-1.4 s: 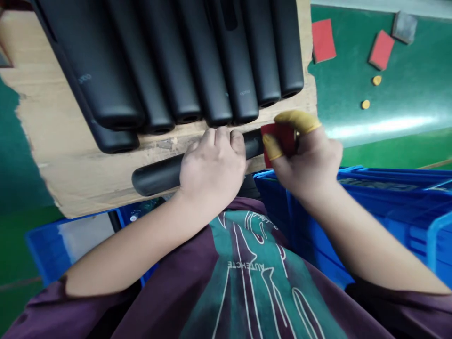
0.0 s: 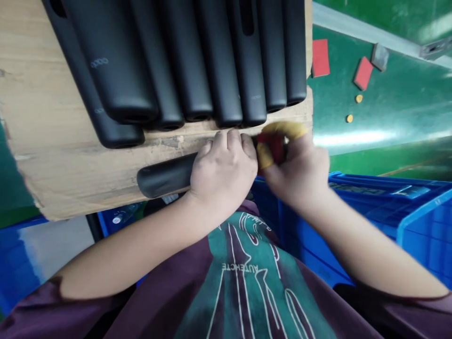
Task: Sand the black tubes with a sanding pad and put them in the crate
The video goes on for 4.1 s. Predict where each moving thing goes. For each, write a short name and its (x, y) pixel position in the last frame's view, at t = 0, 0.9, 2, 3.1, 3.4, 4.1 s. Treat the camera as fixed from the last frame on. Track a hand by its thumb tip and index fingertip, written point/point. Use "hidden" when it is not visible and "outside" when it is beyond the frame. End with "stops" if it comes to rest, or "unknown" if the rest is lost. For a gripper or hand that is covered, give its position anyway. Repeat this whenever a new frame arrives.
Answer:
black slotted tube: (210, 166) (214, 163) (205, 159) hidden hidden outside
red and gray sanding pad: (271, 148) (286, 137) (271, 151) (315, 146) (313, 142) (307, 139)
right hand: (265, 137)/(265, 121) (271, 142)/(273, 126) (272, 141)/(267, 126) (312, 138)/(325, 118) (304, 141)/(326, 114) (301, 138)/(314, 118)

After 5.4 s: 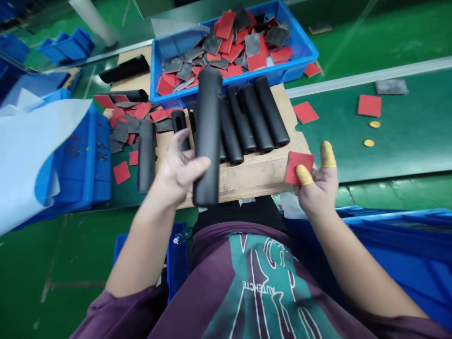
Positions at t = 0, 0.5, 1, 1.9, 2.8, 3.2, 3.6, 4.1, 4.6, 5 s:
black slotted tube: (208, 137) (229, 164) (249, 191) (237, 185) stops
red and gray sanding pad: hidden hidden (265, 163) (278, 176) (274, 176) (274, 165) (274, 175) (276, 172) (275, 176) (283, 171)

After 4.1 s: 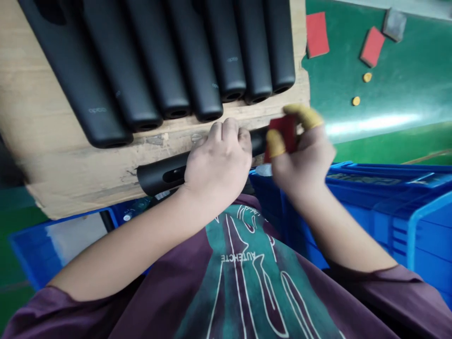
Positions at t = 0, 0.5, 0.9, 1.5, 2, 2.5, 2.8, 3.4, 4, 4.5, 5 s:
black slotted tube: (210, 158) (209, 162) (211, 160) (222, 153) (222, 162) (253, 158) (282, 162) hidden (210, 167) (205, 161) (207, 154)
red and gray sanding pad: (282, 137) (277, 143) (285, 135) (289, 123) (286, 122) (302, 132) (315, 141) hidden (308, 145) (282, 130) (285, 119)
left hand: (249, 155)/(244, 140) (246, 157)/(243, 138) (247, 158)/(240, 137) (227, 162)/(228, 135) (153, 197)/(178, 173) (225, 196)/(207, 222) (237, 200)/(218, 229) unknown
right hand: (273, 130)/(280, 105) (273, 131)/(279, 110) (276, 132)/(288, 111) (276, 126)/(291, 94) (278, 125)/(289, 97) unknown

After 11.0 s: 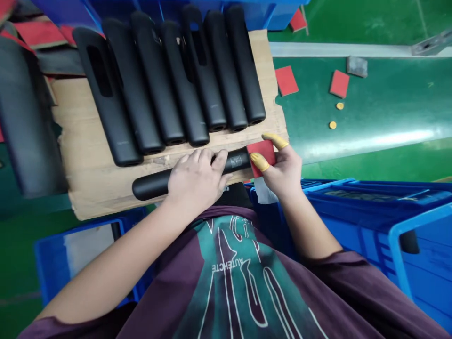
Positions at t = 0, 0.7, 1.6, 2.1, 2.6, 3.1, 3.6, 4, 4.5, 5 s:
red and gray sanding pad: (261, 157) (254, 146) (240, 161) (237, 164) (237, 152) (236, 154) (234, 168) (237, 157) (236, 165) (236, 170)
left hand: (226, 173)/(222, 154) (224, 173)/(221, 154) (217, 170)/(218, 157) (215, 170)/(217, 159) (217, 171)/(219, 158) (217, 170)/(219, 158) (215, 168)/(218, 159) stops
right hand: (249, 155)/(258, 136) (243, 154)/(247, 126) (235, 163)/(239, 139) (234, 163)/(237, 141) (229, 157)/(232, 134) (228, 157)/(230, 136) (228, 160)/(228, 142) (228, 161)/(228, 143) (228, 156)/(227, 140) (233, 155)/(235, 138)

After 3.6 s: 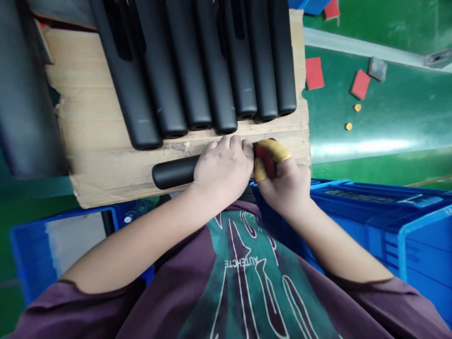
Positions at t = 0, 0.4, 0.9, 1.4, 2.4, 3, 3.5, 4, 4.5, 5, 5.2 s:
red and gray sanding pad: (265, 158) (268, 146) (265, 155) (263, 160) (283, 140) (288, 142) (294, 145) (284, 142) (275, 144) (269, 153) (283, 141)
right hand: (260, 148)/(259, 129) (259, 150)/(257, 130) (259, 145)/(257, 126) (264, 143)/(263, 126) (274, 143)/(293, 109) (304, 133)/(269, 131) (312, 136)/(280, 161) (277, 148)/(270, 133) (266, 156)/(261, 140) (264, 160)/(260, 143) (268, 158)/(262, 140)

